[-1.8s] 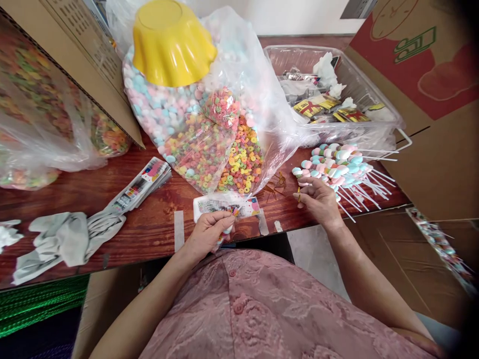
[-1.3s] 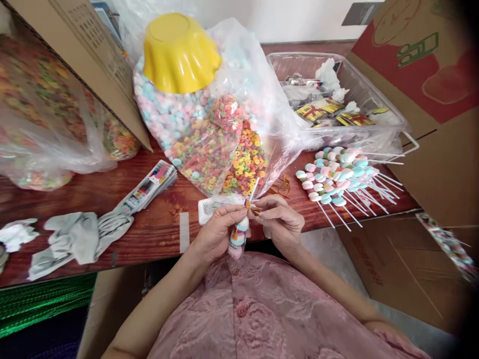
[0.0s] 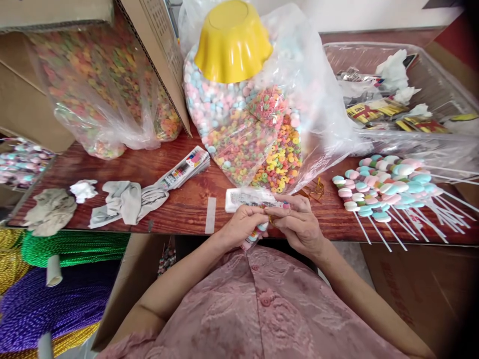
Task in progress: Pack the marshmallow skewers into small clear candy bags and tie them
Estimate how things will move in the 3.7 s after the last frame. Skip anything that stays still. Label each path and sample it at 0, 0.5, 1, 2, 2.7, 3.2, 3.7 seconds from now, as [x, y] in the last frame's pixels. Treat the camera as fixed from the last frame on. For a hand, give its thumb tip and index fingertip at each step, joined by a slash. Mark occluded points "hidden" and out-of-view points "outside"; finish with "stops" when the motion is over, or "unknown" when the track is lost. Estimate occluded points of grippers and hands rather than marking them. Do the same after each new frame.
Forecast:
bagged marshmallow skewer: [257, 231] [261, 228] [268, 216] [261, 229] [259, 225] [266, 203] [249, 242]
gold twist tie: [270, 216] [273, 214] [281, 209] [270, 206] [268, 207] [281, 191] [280, 237]
left hand: [268, 221]/[272, 226] [277, 215]/[269, 228] [280, 212]/[271, 227] [276, 212]/[271, 218] [273, 209]/[263, 223] [292, 201]/[279, 214] [280, 245]/[274, 247]
right hand: [280, 221]/[275, 228] [282, 219]/[278, 223] [282, 215]/[282, 218] [276, 211]/[266, 209] [274, 215]/[270, 192] [284, 203]/[285, 202] [288, 240]/[275, 245]

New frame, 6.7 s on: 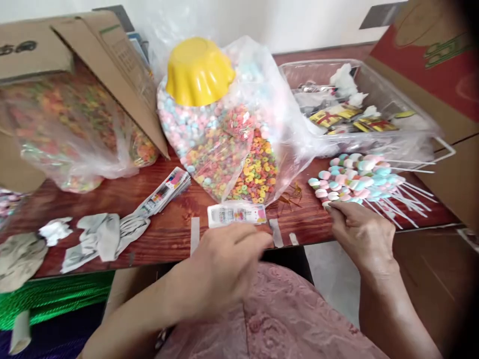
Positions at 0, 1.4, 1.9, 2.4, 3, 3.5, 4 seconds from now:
pastel marshmallow skewer: hidden [337, 211] [327, 210] [316, 207] [265, 218] [256, 230] [245, 230]
small clear printed candy bag: [237, 214] [237, 214] [239, 217] [241, 216] [239, 216] [236, 230] [229, 229]
left hand: [239, 254]/[246, 250] [238, 221]/[242, 221] [238, 224]/[243, 227] [241, 217]/[238, 219] [247, 221]/[243, 224] [263, 249]/[247, 233] [234, 228]/[230, 227]
right hand: [334, 207]/[329, 206] [369, 206]/[364, 213] unknown

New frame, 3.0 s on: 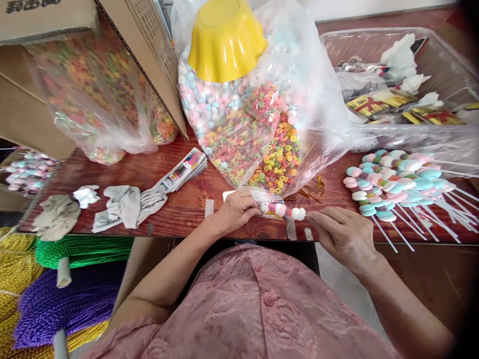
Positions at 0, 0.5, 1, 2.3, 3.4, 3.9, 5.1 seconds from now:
pastel marshmallow skewer: [281, 209] [271, 220] [261, 219] [258, 223] [254, 215] [255, 218] [239, 175]
small clear printed candy bag: [262, 204] [259, 219] [249, 216] [250, 223] [244, 222] [244, 230] [206, 161]
left hand: [262, 210]/[257, 212] [277, 240]/[261, 222] [247, 215]/[244, 214] [256, 227]/[249, 224] [256, 240]/[249, 229] [261, 255]/[245, 235] [208, 135]/[213, 155]
right hand: [317, 221]/[308, 220] [307, 225]/[295, 225] [294, 230]/[289, 232] [289, 232]/[282, 232] [287, 211]/[281, 216] [285, 212]/[281, 219] [265, 195]/[261, 200]

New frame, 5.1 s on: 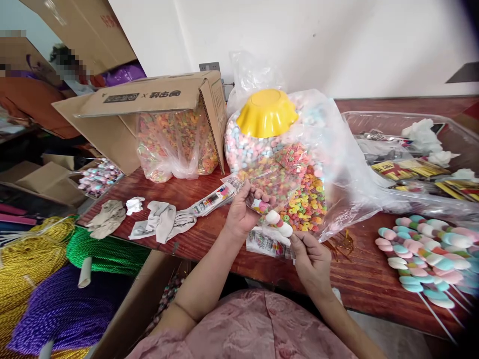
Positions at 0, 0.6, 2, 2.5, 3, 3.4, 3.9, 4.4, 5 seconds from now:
pastel marshmallow skewer: [269, 214] [270, 220] [263, 213] [267, 216] [270, 204] [270, 205] [289, 237] [301, 255] [298, 233]
small clear printed candy bag: [257, 202] [259, 208] [258, 204] [261, 208] [269, 197] [269, 201] [289, 237] [301, 255] [298, 233]
left hand: [250, 178]/[251, 194] [256, 187]/[263, 203] [285, 221]/[289, 236] [283, 229]/[286, 231] [285, 233]/[287, 239] [282, 227]/[283, 231] [289, 261]/[277, 278] [278, 259]/[277, 269] [291, 251]/[284, 260]
right hand: [292, 238]/[287, 242] [289, 240]/[284, 237] [277, 239]/[272, 248] [279, 242]/[271, 241] [287, 232]/[282, 234] [278, 234]/[271, 228] [292, 255]/[277, 252] [336, 242]/[326, 239] [349, 250]/[347, 256]

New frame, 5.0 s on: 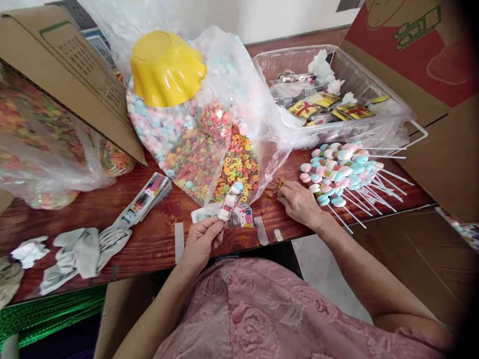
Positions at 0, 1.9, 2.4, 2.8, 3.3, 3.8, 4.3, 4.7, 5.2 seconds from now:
pastel marshmallow skewer: [231, 201] [258, 252] [259, 323] [237, 282] [207, 169] [187, 207] [167, 248] hidden hidden
small clear printed candy bag: [231, 201] [262, 253] [264, 329] [241, 285] [207, 165] [187, 207] [167, 246] hidden hidden
gold twist tie: [279, 184] [232, 239] [216, 290] hidden hidden hidden hidden hidden hidden
left hand: [225, 223]/[225, 232] [225, 255]/[225, 259] [221, 298]/[222, 289] [214, 260]/[211, 265] [210, 215]/[223, 195] [201, 216]/[192, 184] [170, 239]/[177, 229] [112, 322]/[132, 294] [214, 226]/[219, 226]
right hand: [280, 196]/[280, 201] [233, 247]/[238, 249] [231, 289]/[220, 291] [219, 255]/[228, 252] [207, 198]/[212, 207] [200, 208]/[192, 213] [166, 270]/[182, 261] [212, 256]/[213, 265] [349, 193]/[343, 188]

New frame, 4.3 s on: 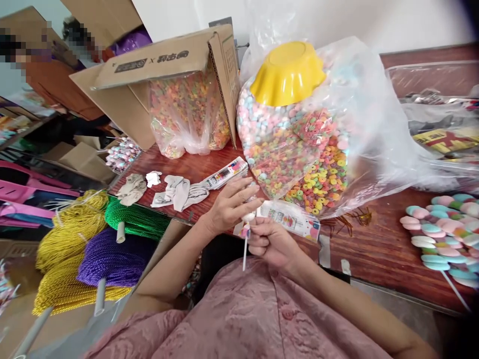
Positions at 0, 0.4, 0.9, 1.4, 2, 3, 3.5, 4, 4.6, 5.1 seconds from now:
pastel marshmallow skewer: hidden hidden hidden hidden [422, 256] hidden hidden outside [335, 199] [316, 205]
small clear printed candy bag: [288, 219] [288, 219] [288, 219] [288, 219] [288, 219] [293, 229] [295, 227] [300, 229] [304, 232] [299, 230]
left hand: [252, 209]/[260, 204] [183, 247]/[197, 237] [279, 219]/[281, 222] [285, 215]/[284, 219] [290, 217]/[286, 222] [291, 228]/[289, 228] [290, 222]/[286, 224] [297, 211]/[295, 218] [297, 215]/[299, 221] [283, 216]/[286, 220]
right hand: [247, 231]/[254, 232] [274, 243]/[272, 251] outside outside outside unknown

